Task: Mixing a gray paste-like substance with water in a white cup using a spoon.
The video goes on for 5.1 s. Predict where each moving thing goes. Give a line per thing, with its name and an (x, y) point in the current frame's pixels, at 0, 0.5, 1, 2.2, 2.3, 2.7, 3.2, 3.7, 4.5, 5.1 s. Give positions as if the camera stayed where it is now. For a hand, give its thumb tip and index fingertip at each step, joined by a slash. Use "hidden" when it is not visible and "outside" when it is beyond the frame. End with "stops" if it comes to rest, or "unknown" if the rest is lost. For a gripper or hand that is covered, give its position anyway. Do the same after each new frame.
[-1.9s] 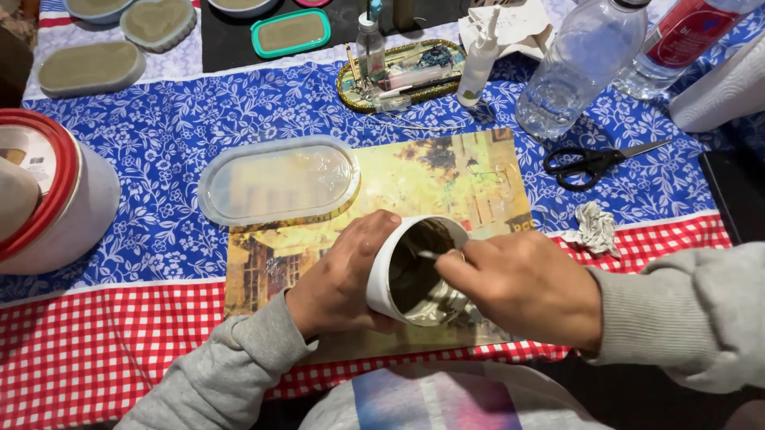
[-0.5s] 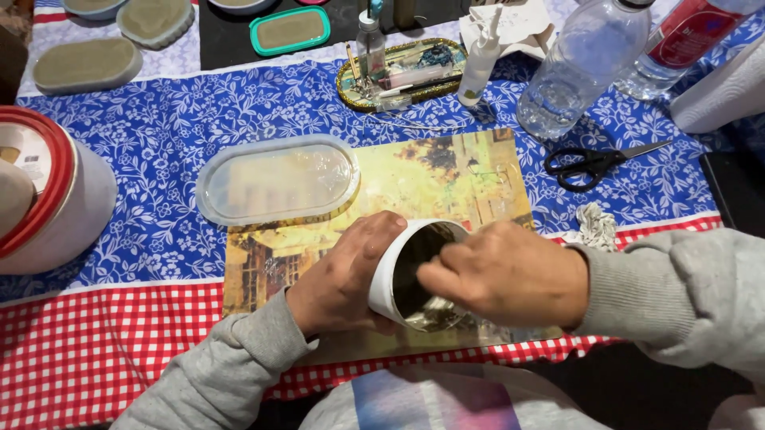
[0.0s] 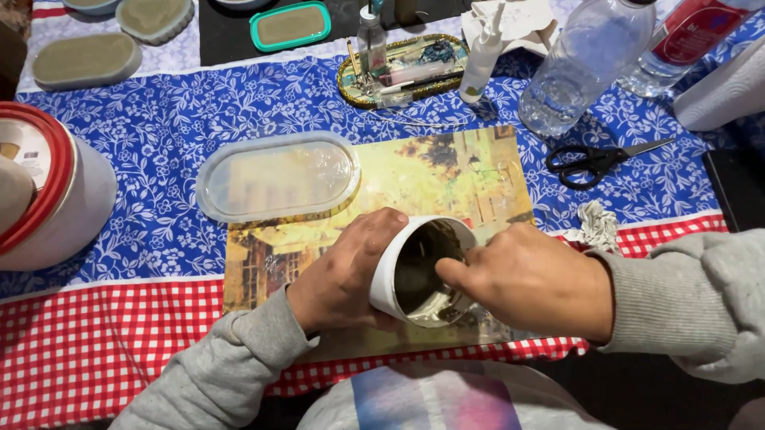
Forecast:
white plastic cup: (423, 271) (425, 271) (426, 274) (438, 269) (440, 273) (433, 272) (432, 270) (430, 267) (435, 273) (421, 269)
metal spoon: (433, 262) (433, 256) (441, 253) (484, 247) (484, 264) (450, 246) (443, 280) (456, 249) (444, 282) (423, 256)
left hand: (398, 330)/(404, 222) (402, 330)/(405, 224) (404, 332)/(421, 223) (404, 336)/(420, 219) (405, 338)/(425, 222) (408, 336)/(427, 225) (410, 331)/(427, 223) (412, 336)/(423, 219) (411, 327)/(437, 225) (429, 307)/(386, 244)
right hand: (474, 288)/(454, 273) (465, 286)/(462, 270) (468, 280)/(465, 267) (522, 288)/(533, 278) (516, 288)/(526, 276) (477, 273)/(469, 258) (452, 277)/(457, 274) (468, 278)/(467, 267) (448, 283)/(470, 286) (436, 257)/(451, 262)

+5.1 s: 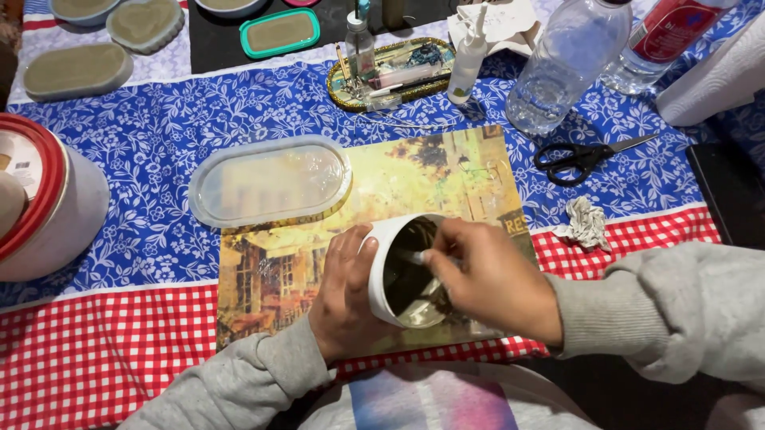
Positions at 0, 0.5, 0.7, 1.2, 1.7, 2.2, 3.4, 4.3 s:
white plastic cup: (410, 270) (393, 272) (393, 271) (389, 270) (394, 268) (398, 259) (401, 265) (404, 271)
metal spoon: (414, 257) (394, 259) (421, 281) (404, 253) (412, 282) (425, 260) (423, 249) (414, 247)
left hand: (420, 308)/(373, 246) (402, 284)/(347, 248) (395, 283)/(341, 247) (395, 288)/(341, 244) (397, 277)/(350, 236) (395, 282)/(361, 226) (401, 312)/(376, 233) (390, 333)/(378, 230)
right hand: (426, 258)/(441, 262) (426, 280)/(420, 266) (441, 306)/(428, 293) (436, 278)/(433, 265) (431, 304)/(432, 295) (456, 261)/(452, 251) (453, 265)/(446, 257) (440, 270)/(437, 253)

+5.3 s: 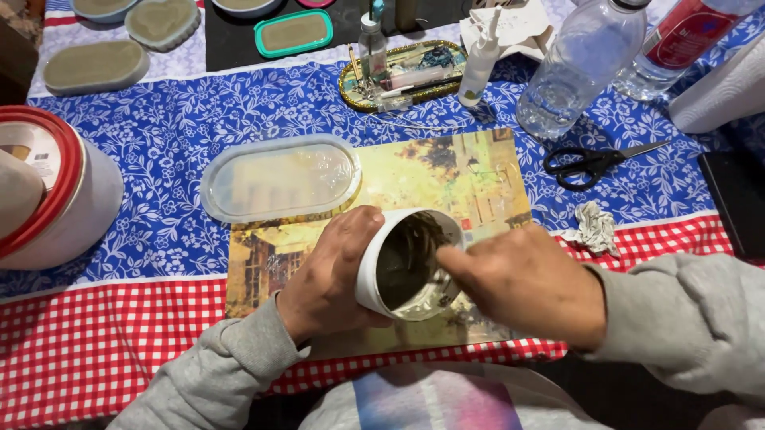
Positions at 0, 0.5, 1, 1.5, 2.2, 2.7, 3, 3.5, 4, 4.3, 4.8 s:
metal spoon: (439, 274) (432, 275) (435, 283) (437, 276) (449, 250) (440, 267) (426, 289) (444, 256) (436, 239) (434, 283) (440, 278)
left hand: (392, 318)/(378, 219) (392, 320)/(376, 223) (394, 324)/(383, 227) (393, 321)/(388, 226) (395, 324)/(395, 227) (389, 327)/(410, 228) (393, 329)/(412, 227) (386, 319)/(402, 224) (389, 313)/(390, 216) (390, 305)/(387, 211) (393, 314)/(396, 217)
right hand: (455, 276)/(460, 269) (453, 288)/(460, 277) (454, 290)/(462, 287) (455, 279)/(458, 270) (467, 273)/(456, 260) (463, 288)/(459, 277) (438, 289)/(449, 281) (465, 281)/(454, 266) (452, 254)/(478, 250) (458, 284)/(465, 278) (455, 292)/(463, 283)

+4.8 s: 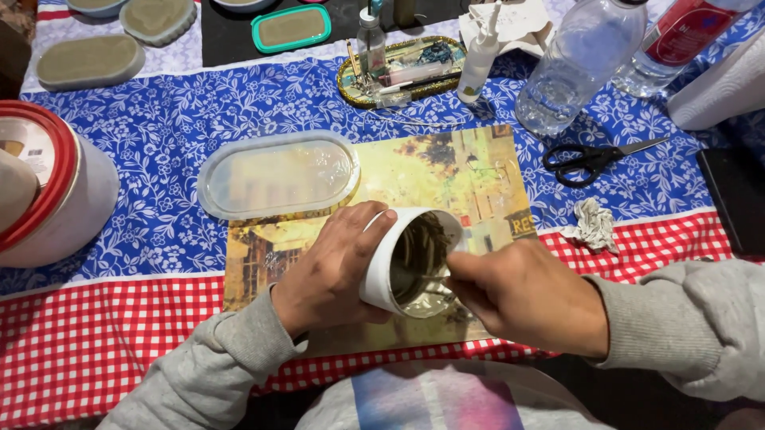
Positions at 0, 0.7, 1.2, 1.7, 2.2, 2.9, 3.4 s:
metal spoon: (439, 277) (436, 277) (452, 252) (432, 251) (432, 263) (434, 267) (435, 277)
right hand: (454, 291)/(461, 282) (444, 282)/(456, 277) (469, 275)/(464, 265) (462, 262)/(451, 253) (443, 254)/(457, 264) (449, 260)/(454, 260) (475, 292)/(466, 282)

